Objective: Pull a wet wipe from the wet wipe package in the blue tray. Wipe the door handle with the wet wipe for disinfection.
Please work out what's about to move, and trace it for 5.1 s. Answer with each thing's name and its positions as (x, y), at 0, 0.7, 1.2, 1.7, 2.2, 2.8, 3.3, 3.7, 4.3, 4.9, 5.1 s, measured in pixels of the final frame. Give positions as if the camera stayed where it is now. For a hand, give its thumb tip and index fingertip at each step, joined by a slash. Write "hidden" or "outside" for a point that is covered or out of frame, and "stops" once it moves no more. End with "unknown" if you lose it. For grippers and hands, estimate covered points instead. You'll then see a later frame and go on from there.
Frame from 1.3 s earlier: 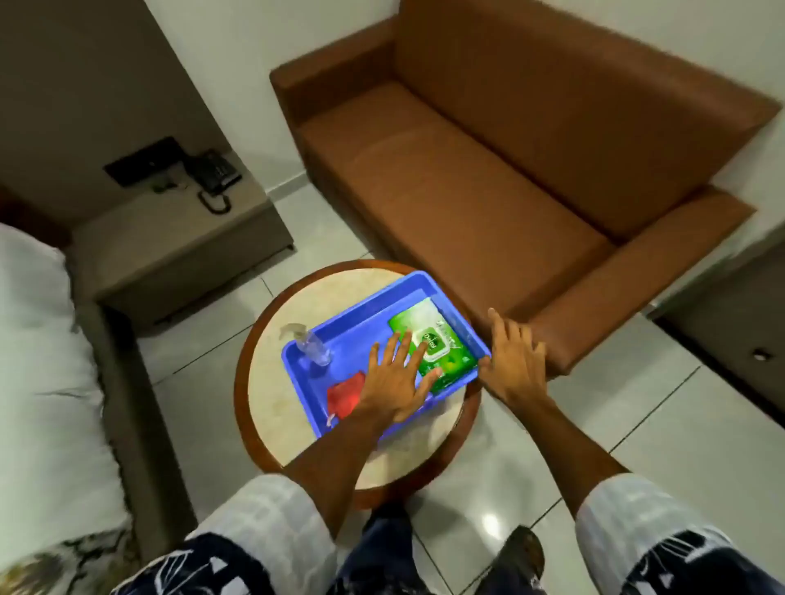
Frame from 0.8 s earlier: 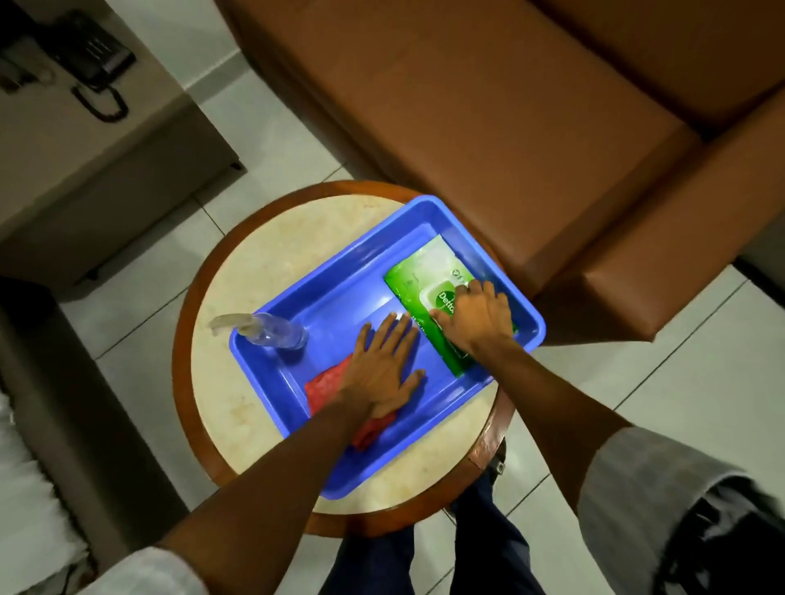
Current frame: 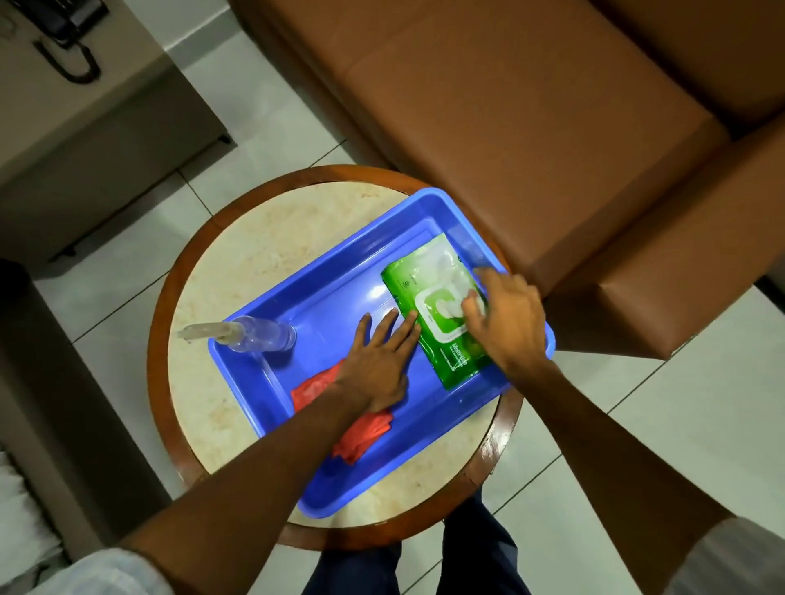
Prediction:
white wet wipe: hidden (443, 304) (451, 310) (434, 351) (678, 412) outside hidden hidden hidden hidden hidden
green wet wipe package: (442, 312) (437, 309) (438, 311) (442, 305) (438, 295) stops
left hand: (406, 369)/(418, 320) (427, 362)/(416, 321) (414, 357)/(413, 311) (391, 341)/(425, 308) (657, 394)/(651, 353) unknown
right hand: (473, 294)/(480, 283) (452, 310)/(461, 312) (467, 316)/(469, 313) (450, 349)/(449, 329) (695, 433)/(682, 427) outside unknown

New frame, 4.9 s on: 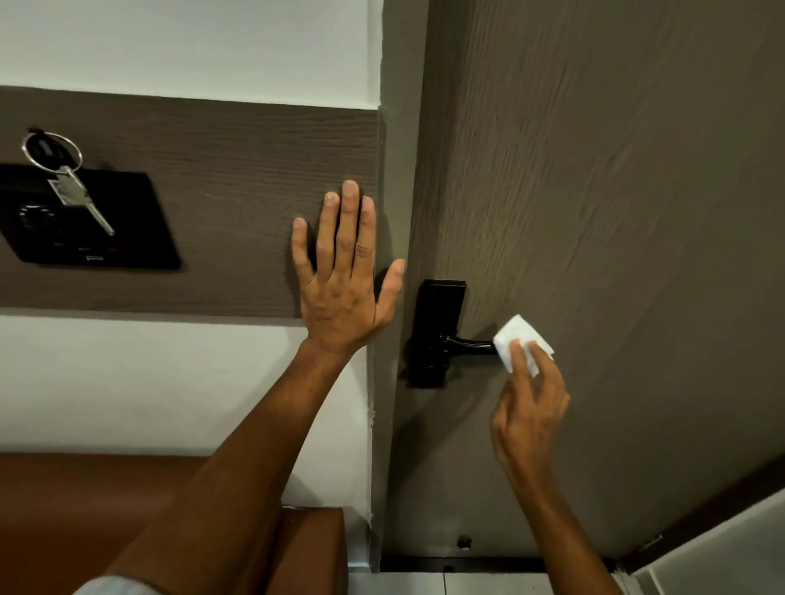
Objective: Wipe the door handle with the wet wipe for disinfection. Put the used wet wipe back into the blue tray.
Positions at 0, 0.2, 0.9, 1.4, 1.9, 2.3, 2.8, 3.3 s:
white wet wipe: (521, 342) (485, 355) (436, 340) (518, 349) (453, 342) (493, 550) outside hidden
left hand: (398, 256)/(362, 202) (396, 256)/(359, 201) (397, 257)/(361, 203) (396, 259)/(363, 202) (388, 278)/(361, 217) outside/(404, 559) outside unknown
right hand: (513, 383)/(520, 346) (487, 401)/(486, 356) (427, 392)/(435, 341) (514, 395)/(512, 351) (477, 369)/(458, 344) (498, 565)/(492, 530) outside unknown

